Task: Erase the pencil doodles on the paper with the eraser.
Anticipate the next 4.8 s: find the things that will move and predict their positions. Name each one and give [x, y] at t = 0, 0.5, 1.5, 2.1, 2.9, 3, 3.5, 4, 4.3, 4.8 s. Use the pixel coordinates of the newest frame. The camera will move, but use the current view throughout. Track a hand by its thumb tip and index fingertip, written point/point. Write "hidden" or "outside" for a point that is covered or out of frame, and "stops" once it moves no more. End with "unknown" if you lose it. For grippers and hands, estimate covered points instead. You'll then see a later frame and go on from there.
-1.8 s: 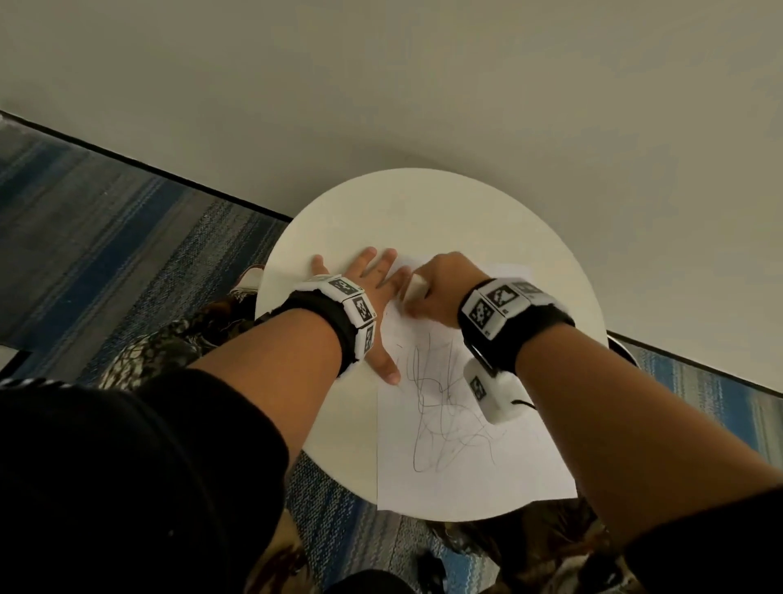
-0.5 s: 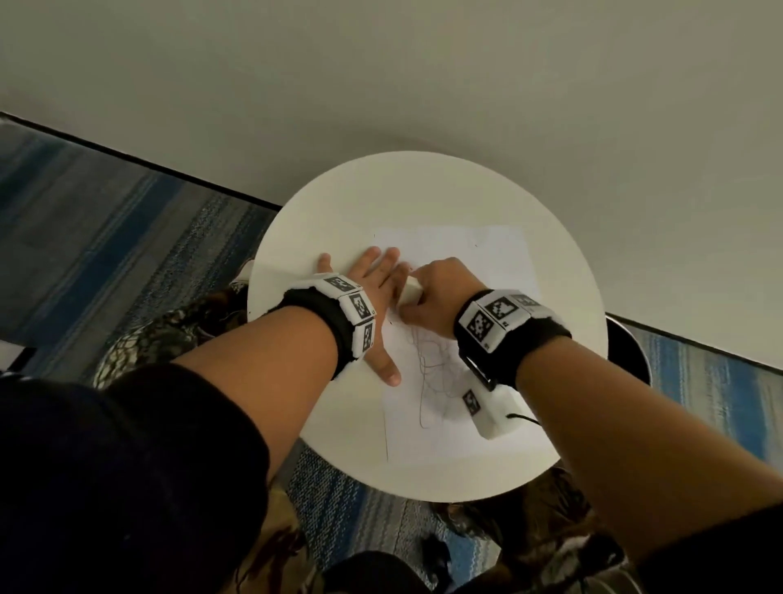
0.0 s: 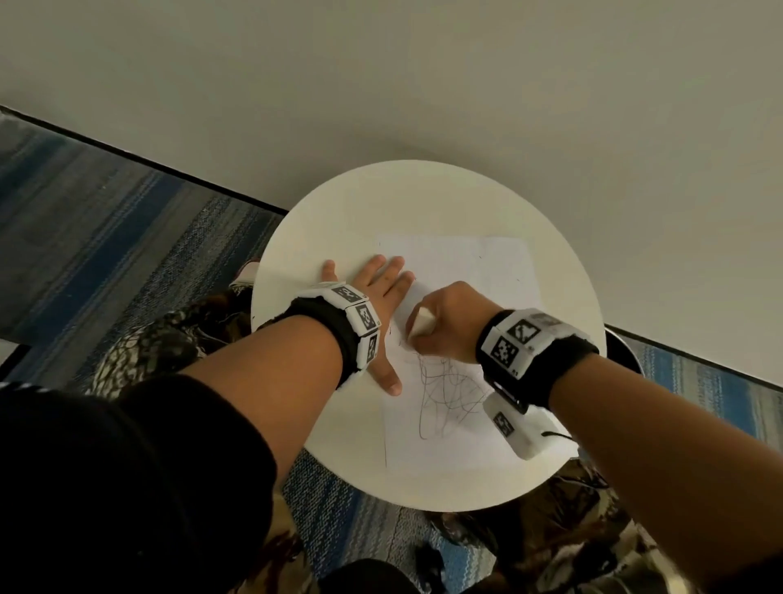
white eraser: [422, 321] [443, 289] [444, 288] [428, 342] [437, 336] [469, 294] [481, 287] [463, 325] [451, 335] [470, 293]
left hand: [397, 390]/[403, 270] [397, 389]/[404, 270] [412, 387]/[429, 270] [410, 391]/[430, 271] [412, 392]/[429, 273] [411, 393]/[431, 274] [415, 388]/[432, 269] [429, 393]/[448, 272] [425, 393]/[448, 270] [448, 381]/[452, 271]
right hand: [411, 340]/[421, 333] [432, 302]/[436, 306] [436, 294]/[444, 309] [421, 347]/[424, 349] [428, 345]/[429, 350] [454, 307]/[458, 315] [471, 299]/[475, 302] [455, 334]/[464, 339] [445, 345]/[446, 345] [461, 306]/[465, 309]

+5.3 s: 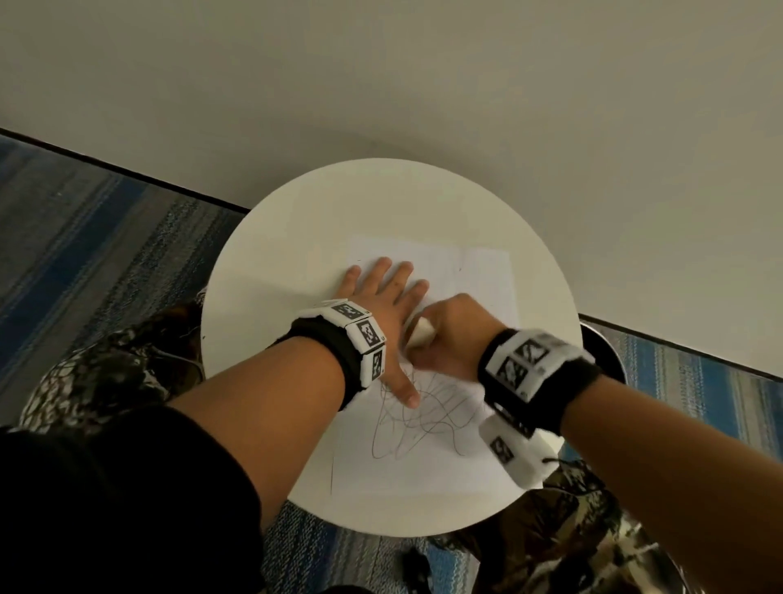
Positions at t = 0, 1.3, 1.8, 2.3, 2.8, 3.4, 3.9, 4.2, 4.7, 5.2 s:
white eraser: [420, 332] [454, 315] [459, 305] [469, 318] [462, 319] [468, 317] [487, 306] [489, 313] [501, 320] [506, 328]
left hand: [416, 398]/[422, 274] [417, 409]/[444, 287] [418, 407]/[446, 287] [421, 408]/[447, 288] [454, 398]/[462, 287] [450, 405]/[461, 287] [455, 403]/[463, 286] [457, 404]/[465, 284] stops
right hand: [407, 349]/[416, 344] [439, 331]/[446, 333] [447, 309]/[457, 319] [454, 337]/[458, 337] [456, 326]/[464, 333] [458, 324]/[463, 332] [473, 311]/[475, 322] [478, 319]/[481, 329] [482, 331]/[484, 335] [487, 340]/[487, 343]

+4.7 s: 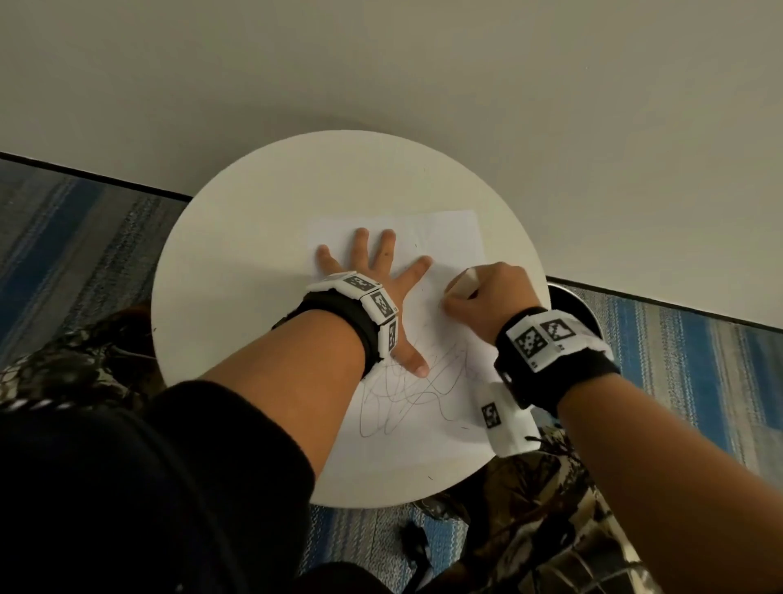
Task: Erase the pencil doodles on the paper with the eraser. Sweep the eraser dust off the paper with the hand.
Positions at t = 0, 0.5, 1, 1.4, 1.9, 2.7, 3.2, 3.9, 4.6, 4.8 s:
white eraser: [462, 284] [469, 292] [462, 300] [435, 314] [395, 280] [363, 230] [400, 197] [354, 207] [479, 217] [379, 294]
white sheet of paper with pencil doodles: [407, 337] [406, 338] [401, 339] [380, 349] stops
left hand: [428, 372]/[425, 254] [430, 370]/[423, 253] [413, 371]/[423, 267] [297, 380]/[282, 260] [306, 398]/[300, 273] [305, 392]/[280, 266] [306, 396]/[282, 270] [300, 385]/[282, 270] [309, 397]/[282, 268] [308, 397]/[281, 270]
right hand: [444, 297]/[448, 302] [449, 305]/[452, 309] [448, 309]/[450, 318] [417, 322]/[412, 325] [403, 277]/[372, 291] [379, 231]/[360, 241] [413, 194]/[398, 200] [368, 207]/[357, 215] [491, 220]/[466, 221] [396, 282]/[380, 290]

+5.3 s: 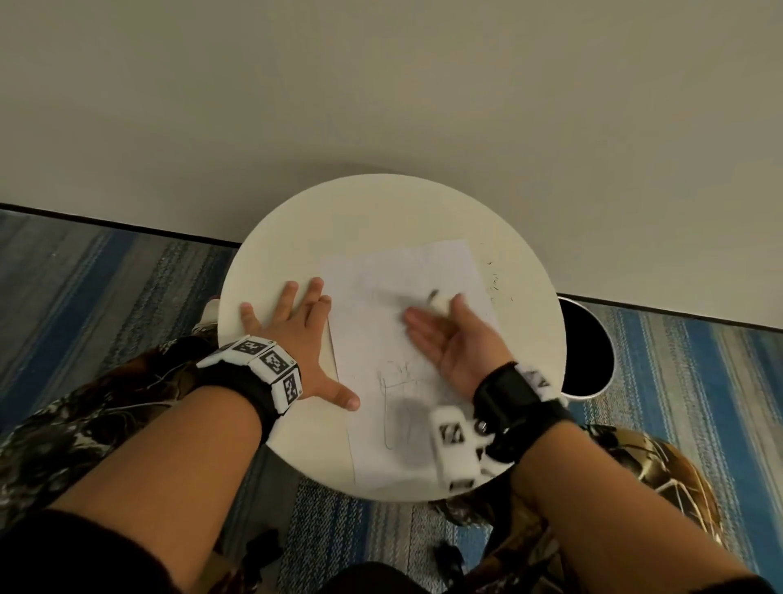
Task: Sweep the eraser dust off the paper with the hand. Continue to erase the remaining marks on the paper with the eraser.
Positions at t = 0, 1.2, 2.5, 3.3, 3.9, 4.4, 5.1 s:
white eraser: [440, 303] [412, 359] [361, 318] [359, 349] [365, 362] [376, 394] [376, 405]
white sheet of paper with pencil doodles: [420, 360] [390, 343] [389, 339] stops
left hand: [359, 405]/[324, 296] [346, 428]/[341, 303] [347, 430]/[343, 303] [343, 443]/[347, 307] [343, 443]/[346, 308] [346, 445]/[346, 308] [367, 437]/[348, 308]
right hand: [448, 296]/[434, 305] [404, 350]/[407, 354] [354, 331]/[363, 326] [354, 356]/[358, 360] [357, 373]/[354, 365] [370, 409]/[362, 403] [366, 416]/[361, 406]

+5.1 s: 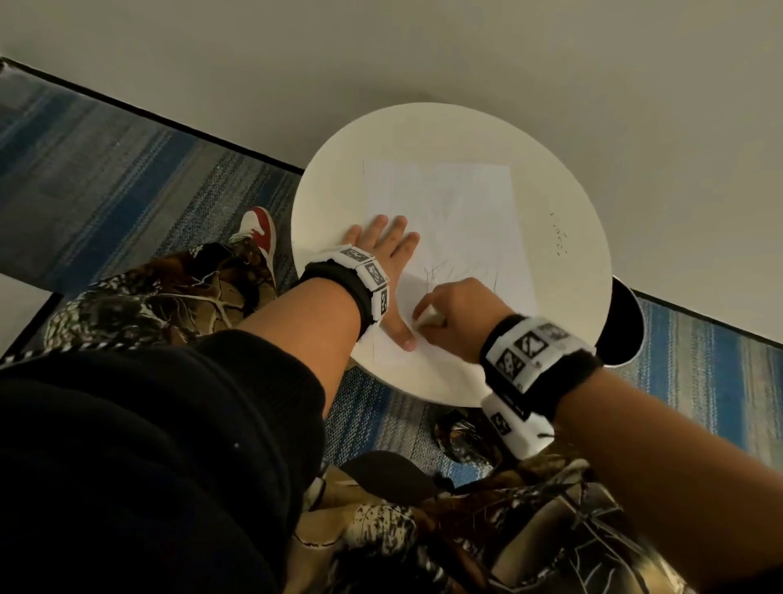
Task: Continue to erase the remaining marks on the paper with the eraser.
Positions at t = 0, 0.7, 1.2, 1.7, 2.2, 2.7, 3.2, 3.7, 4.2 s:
white eraser: [427, 316] [427, 278] [423, 255] [441, 249] [431, 302] [439, 295] [453, 305] [474, 276] [455, 284]
left hand: [412, 345]/[411, 229] [412, 346]/[412, 229] [413, 346]/[412, 228] [411, 346]/[428, 234] [413, 351]/[431, 235] [415, 351]/[428, 235] [416, 350]/[429, 234] [419, 347]/[430, 233] [440, 335]/[437, 233]
right hand: [418, 322]/[411, 316] [419, 285]/[420, 286] [419, 257]/[426, 269] [438, 253]/[454, 271] [426, 309]/[426, 308] [436, 303]/[431, 305] [445, 313]/[440, 312] [465, 287]/[464, 284] [445, 296]/[449, 294]

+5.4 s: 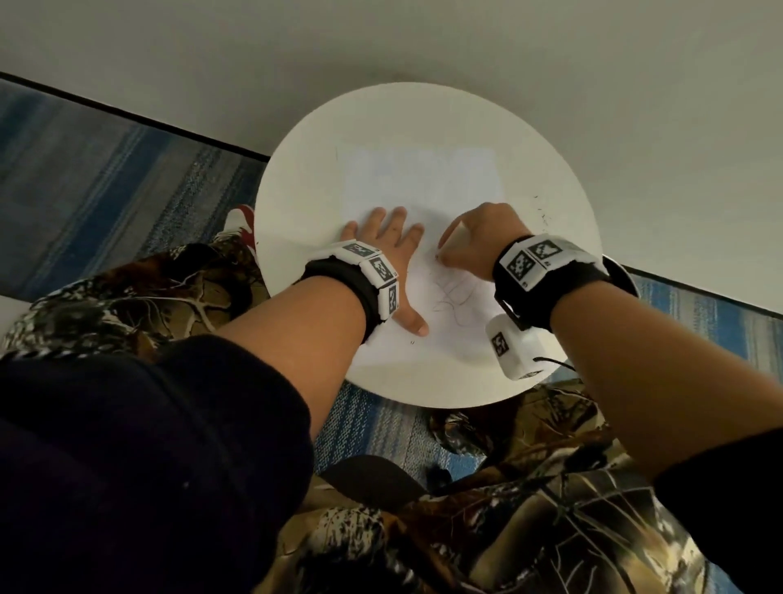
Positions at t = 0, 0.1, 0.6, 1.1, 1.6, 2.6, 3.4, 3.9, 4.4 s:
white eraser: [454, 239] [440, 251] [470, 247] [477, 244] [473, 263] [477, 280] [495, 290] [500, 301] [529, 279]
left hand: [423, 330]/[416, 221] [424, 331]/[426, 227] [428, 331]/[439, 228] [433, 337]/[453, 238] [434, 336]/[459, 237] [439, 336]/[462, 234] [461, 340]/[475, 236] stops
right hand: [443, 249]/[443, 252] [439, 251]/[444, 262] [464, 258]/[466, 268] [472, 257]/[477, 272] [458, 275]/[462, 277] [464, 295]/[463, 291] [477, 303]/[481, 299] [483, 323]/[484, 312] [522, 291]/[520, 294]

